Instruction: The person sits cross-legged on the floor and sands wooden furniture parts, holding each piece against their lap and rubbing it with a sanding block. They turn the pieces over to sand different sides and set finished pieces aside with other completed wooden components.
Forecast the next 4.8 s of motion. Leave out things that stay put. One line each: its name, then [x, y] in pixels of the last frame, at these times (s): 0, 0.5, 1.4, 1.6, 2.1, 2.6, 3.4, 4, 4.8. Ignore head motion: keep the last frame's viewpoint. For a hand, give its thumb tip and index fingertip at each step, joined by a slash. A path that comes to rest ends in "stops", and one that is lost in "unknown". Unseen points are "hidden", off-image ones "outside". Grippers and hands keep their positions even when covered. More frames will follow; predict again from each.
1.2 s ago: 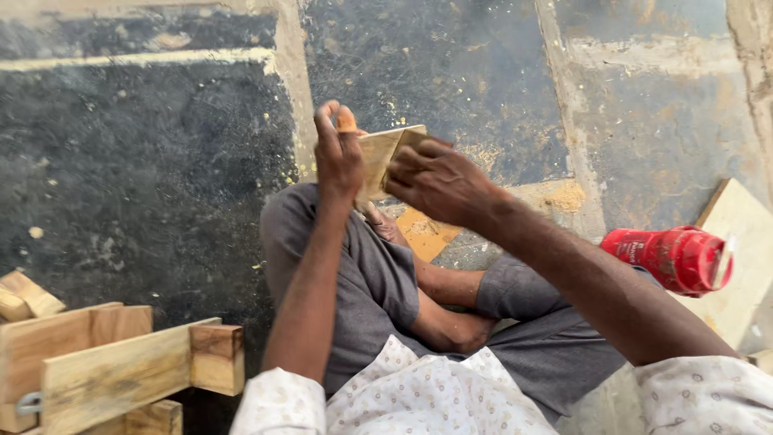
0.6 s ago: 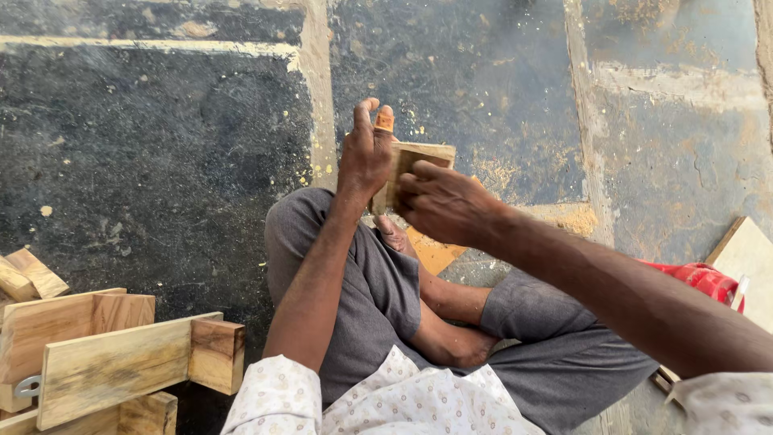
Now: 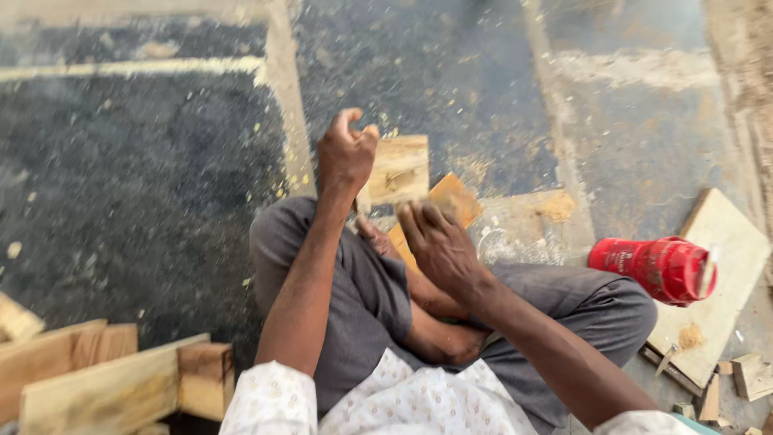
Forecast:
wooden furniture part: [384, 170] [390, 166] [381, 169] [387, 166] [388, 164] [390, 157] [390, 159] [378, 153] [369, 153]
flat brown sanding block: [423, 204] [441, 185] [448, 209] [462, 203] [429, 162] [405, 184] [434, 175] [390, 147] [386, 159]
left hand: [366, 131]/[356, 113] [368, 130]/[352, 103] [358, 131]/[337, 109] [360, 133]/[342, 112] [362, 131]/[345, 103] [362, 126]/[342, 95] [361, 117]/[338, 91] [355, 104]/[331, 94] [337, 103]/[322, 101]
right hand: [415, 231]/[403, 204] [439, 203]/[420, 190] [466, 224]/[454, 230] [469, 210]/[454, 200] [444, 186]/[425, 171] [423, 201]/[402, 180] [441, 189]/[420, 171] [408, 170]/[385, 151] [393, 184]/[379, 172]

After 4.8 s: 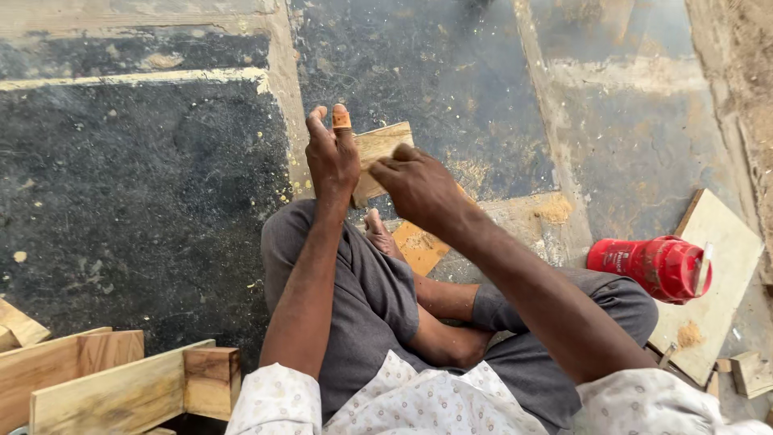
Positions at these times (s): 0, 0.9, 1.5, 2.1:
wooden furniture part: [370, 158] [374, 162] [357, 167] [367, 173]
flat brown sanding block: [386, 163] [414, 140] [395, 130] [410, 132]
left hand: [338, 110]/[323, 109] [342, 113]/[323, 111] [324, 113]/[319, 110] [327, 125]/[322, 116]
right hand: [394, 188]/[380, 176] [413, 157]/[393, 148] [390, 168]/[367, 165] [432, 167]/[428, 167]

